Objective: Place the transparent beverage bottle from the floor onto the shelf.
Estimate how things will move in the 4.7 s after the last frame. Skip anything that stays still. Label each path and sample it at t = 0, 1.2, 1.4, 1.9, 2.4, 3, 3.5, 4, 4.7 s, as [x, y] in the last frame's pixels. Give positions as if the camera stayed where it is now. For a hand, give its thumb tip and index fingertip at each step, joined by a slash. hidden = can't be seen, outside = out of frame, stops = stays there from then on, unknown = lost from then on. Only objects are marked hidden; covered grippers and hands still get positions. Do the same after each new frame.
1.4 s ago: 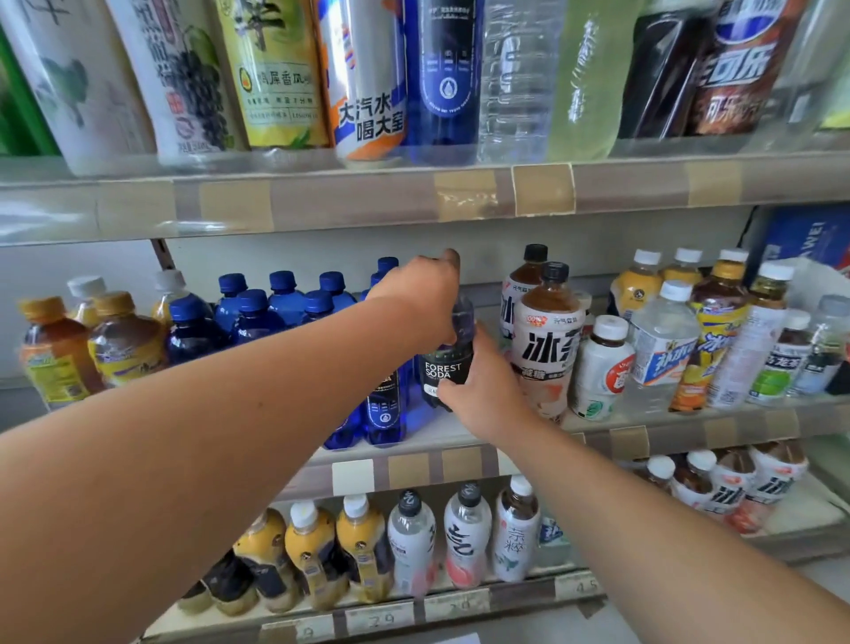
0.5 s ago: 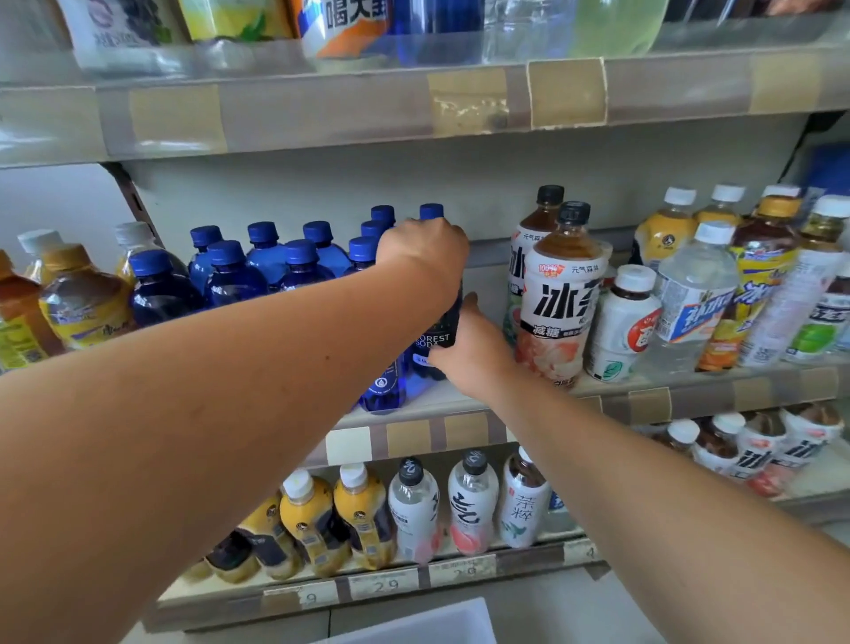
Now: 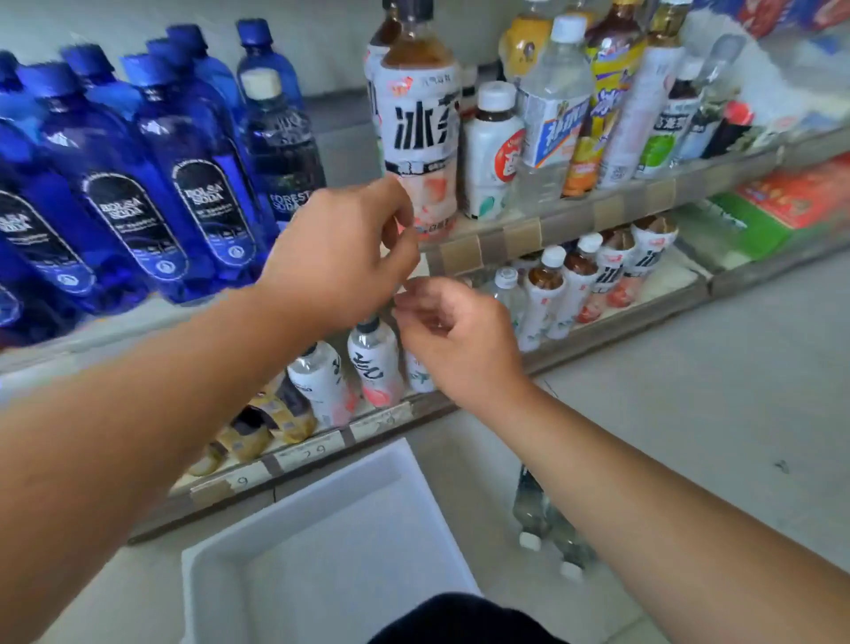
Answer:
clear Forest Soda bottle with black label: hidden [654, 535] [651, 531] [563, 433] [409, 314] [323, 132] [289, 182] [288, 181] [294, 193]
left hand: [409, 226]/[404, 215] [654, 560]/[656, 509] [659, 568]/[654, 505] [594, 451]/[557, 399] [393, 307]/[385, 245] [323, 97]/outside [297, 152]/[236, 50] [292, 154]/[226, 61] [297, 173]/[246, 78]
right hand: [406, 317]/[400, 292] [632, 558]/[663, 516] [634, 554]/[655, 518] [569, 485]/[593, 430] [422, 391]/[410, 321] [312, 209]/[325, 151] [278, 246]/[292, 199] [278, 246]/[294, 194] [282, 259]/[303, 212]

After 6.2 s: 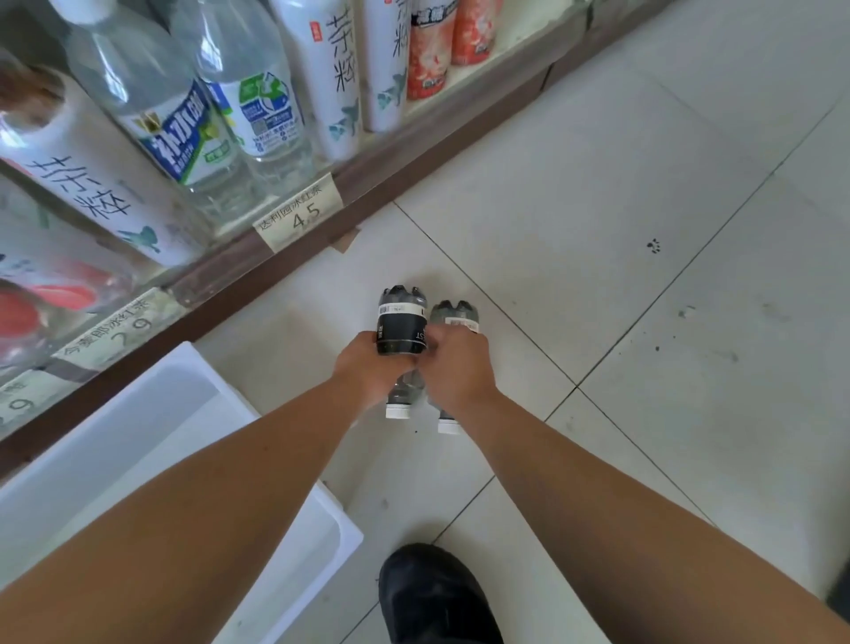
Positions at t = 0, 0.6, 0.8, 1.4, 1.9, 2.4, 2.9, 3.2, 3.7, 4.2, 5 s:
clear Forest Soda bottle with black label: [401, 348] [321, 372] [232, 341] hidden hidden hidden hidden hidden hidden hidden hidden
left hand: [420, 366]/[409, 355] [309, 335]/[316, 358] [54, 294]/[142, 292] unknown
right hand: [436, 353]/[421, 357] [353, 406]/[325, 346] [240, 420]/[255, 311] unknown

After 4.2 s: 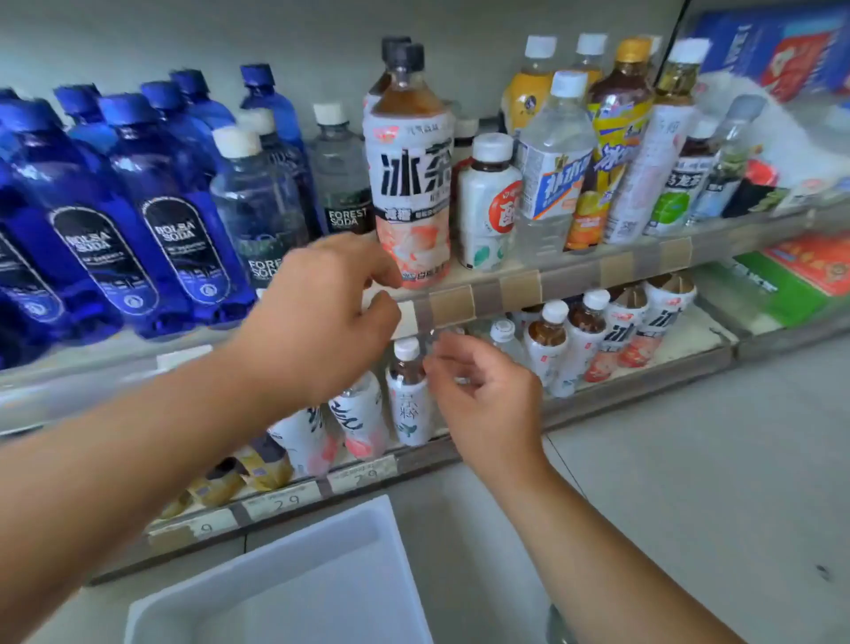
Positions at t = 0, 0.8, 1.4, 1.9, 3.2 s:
clear Forest Soda bottle with black label: [560, 627] [590, 616] [562, 594] [477, 532] [251, 166]
left hand: [384, 296]/[400, 284] [569, 610]/[561, 590] [556, 624]/[541, 565] [457, 526]/[480, 476] [330, 174]/[340, 112]
right hand: [429, 363]/[434, 341] [602, 605]/[624, 593] [564, 591]/[564, 622] [482, 567]/[474, 497] [337, 264]/[369, 207]

